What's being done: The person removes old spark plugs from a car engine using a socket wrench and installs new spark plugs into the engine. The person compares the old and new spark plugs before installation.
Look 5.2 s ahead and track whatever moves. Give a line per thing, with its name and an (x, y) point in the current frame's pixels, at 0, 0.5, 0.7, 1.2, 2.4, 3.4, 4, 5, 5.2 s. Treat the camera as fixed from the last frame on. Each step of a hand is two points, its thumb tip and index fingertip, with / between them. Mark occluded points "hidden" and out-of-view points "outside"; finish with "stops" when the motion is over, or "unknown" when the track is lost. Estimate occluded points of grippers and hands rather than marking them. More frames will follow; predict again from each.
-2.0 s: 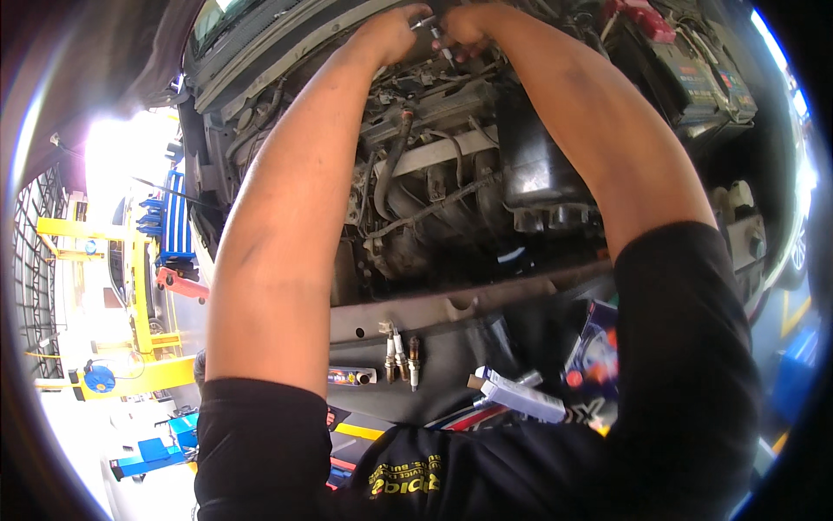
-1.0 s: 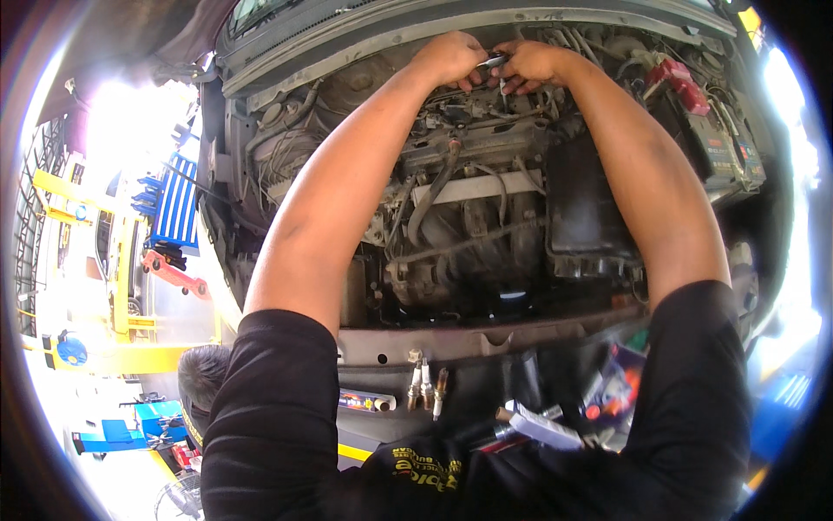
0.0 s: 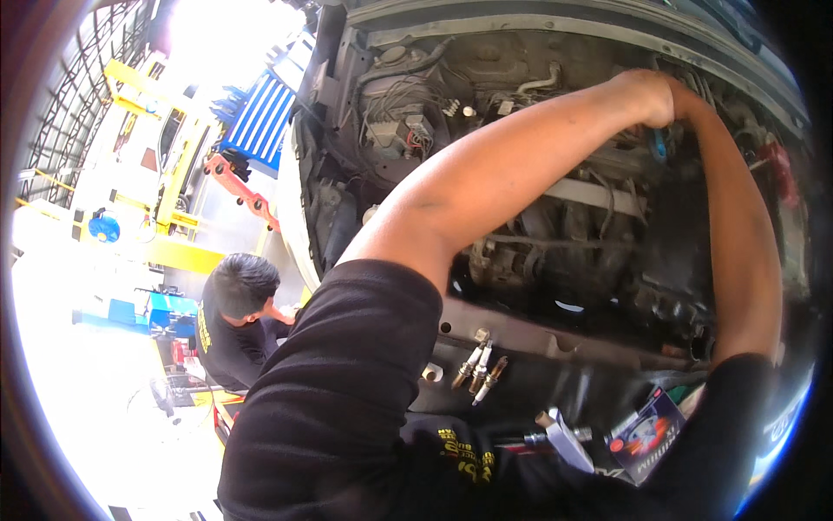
blue-handled ratchet wrench with extension and socket: (659, 135) (621, 83) (598, 112) (612, 120) (606, 83) (595, 77) (626, 81) (627, 109) (629, 90)
left hand: (645, 108)/(641, 109) (603, 89)/(601, 83) (617, 106)/(612, 102) (620, 105)/(607, 95) (598, 80)/(594, 70) (585, 71)/(582, 63) (616, 97)/(612, 81) (622, 94)/(620, 87) (624, 91)/(621, 80)
right hand: (640, 111)/(630, 85) (618, 101)/(619, 76) (618, 102)/(620, 94) (620, 101)/(619, 93) (612, 106)/(613, 101) (602, 109)/(608, 108) (617, 110)/(622, 116) (627, 108)/(629, 99) (630, 104)/(631, 97)

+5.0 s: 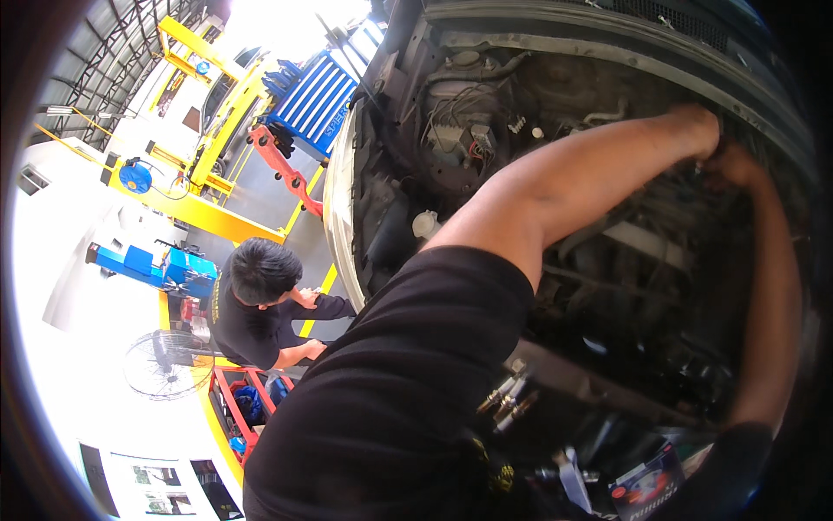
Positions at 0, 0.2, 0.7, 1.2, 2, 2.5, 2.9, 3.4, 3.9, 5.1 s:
blue-handled ratchet wrench with extension and socket: (700, 164) (706, 145) (706, 158) (701, 162) (690, 150) (646, 137) (695, 159) (682, 131) (696, 137) (697, 155)
left hand: (699, 148)/(698, 140) (702, 145)/(700, 133) (705, 152)/(705, 136) (711, 154)/(710, 135) (706, 142)/(700, 128) (705, 152)/(699, 142) (708, 143)/(696, 129) (652, 143)/(644, 127) (680, 148)/(662, 142) (683, 159)/(674, 149)
right hand: (701, 163)/(703, 154) (704, 159)/(705, 152) (705, 166)/(707, 152) (705, 166)/(706, 161) (696, 166)/(697, 162) (704, 156)/(697, 161) (706, 147)/(705, 146) (686, 126)/(681, 117) (690, 116)/(684, 118) (686, 123)/(682, 136)

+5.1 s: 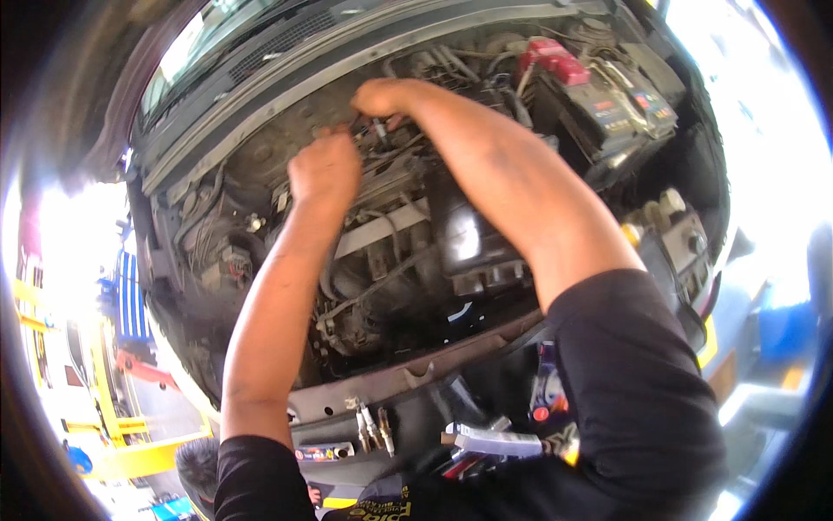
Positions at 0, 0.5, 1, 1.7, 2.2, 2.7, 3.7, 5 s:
blue-handled ratchet wrench with extension and socket: (375, 124) (373, 123) (348, 117) (375, 121) (370, 118) (358, 113) (409, 96) (422, 91)
left hand: (350, 146)/(343, 144) (348, 139)/(330, 139) (327, 139)/(317, 134) (363, 156)/(358, 149) (353, 152)/(341, 132) (320, 140)/(313, 138) (264, 363)/(269, 335) (285, 351)/(288, 343)
right hand: (353, 107)/(363, 118) (352, 110)/(363, 121) (351, 109)/(361, 121) (359, 98)/(367, 105) (361, 100)/(369, 110) (358, 98)/(372, 111) (393, 88)/(411, 72) (408, 79)/(431, 69)

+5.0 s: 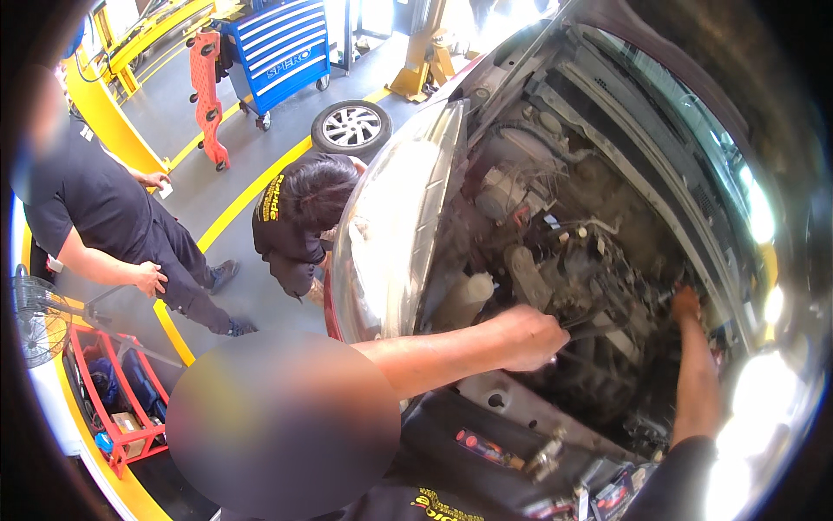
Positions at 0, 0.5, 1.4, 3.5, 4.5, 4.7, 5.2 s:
left hand: (546, 351)/(545, 345) (538, 359)/(532, 351) (523, 357)/(534, 336) (515, 368)/(514, 341) (499, 363)/(502, 331) (505, 362)/(512, 331) (499, 365)/(508, 335)
right hand: (678, 284)/(684, 292) (669, 286)/(680, 281) (681, 296)/(683, 294) (685, 303)/(685, 294) (677, 299)/(676, 295) (679, 299)/(681, 296) (684, 297)/(686, 278)

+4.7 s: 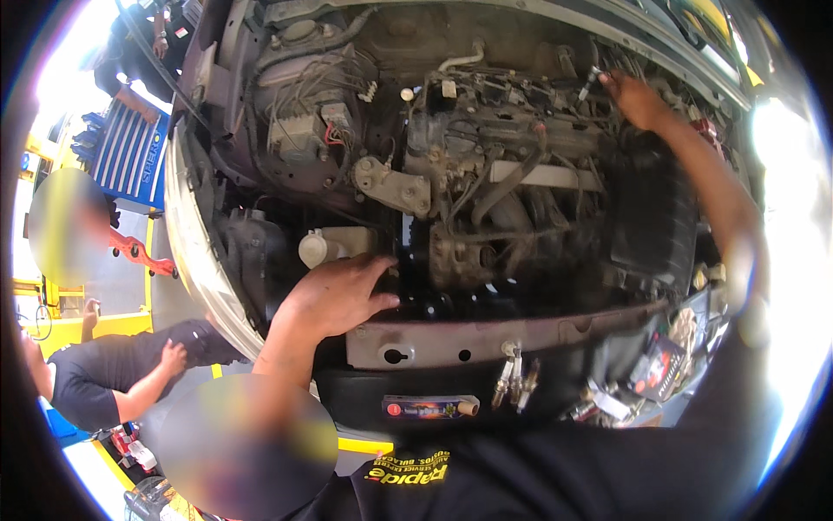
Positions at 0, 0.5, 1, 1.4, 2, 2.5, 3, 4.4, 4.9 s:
blue-handled ratchet wrench with extension and socket: (594, 77) (596, 71) (605, 79) (597, 71) (599, 72) (599, 72) (598, 76) (606, 83) (608, 60)
right hand: (605, 80)/(609, 75) (613, 75)/(601, 52) (611, 84)/(610, 63) (609, 74)/(603, 57) (608, 72)/(605, 54) (615, 74)/(608, 56) (611, 77)/(608, 61) (607, 80)/(617, 64) (601, 62)/(611, 48)

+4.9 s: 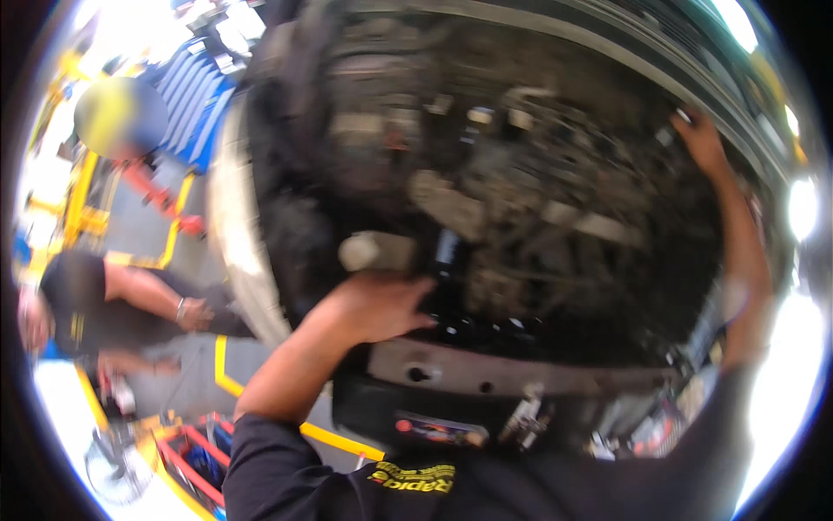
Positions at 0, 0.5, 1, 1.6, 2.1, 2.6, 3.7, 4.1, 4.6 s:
blue-handled ratchet wrench with extension and socket: (679, 119) (686, 120) (767, 149) (704, 496) (701, 443) (708, 419) (708, 386) hidden hidden
left hand: (428, 323)/(427, 285) (429, 324)/(424, 281) (474, 306)/(487, 286) (598, 118)/(593, 114) (593, 125)/(594, 121) (590, 120)/(589, 116) (578, 110)/(567, 102) (593, 130)/(590, 121) (595, 125)/(590, 115)
right hand: (673, 120)/(683, 107) (686, 111)/(698, 112) (782, 156)/(790, 152) unknown

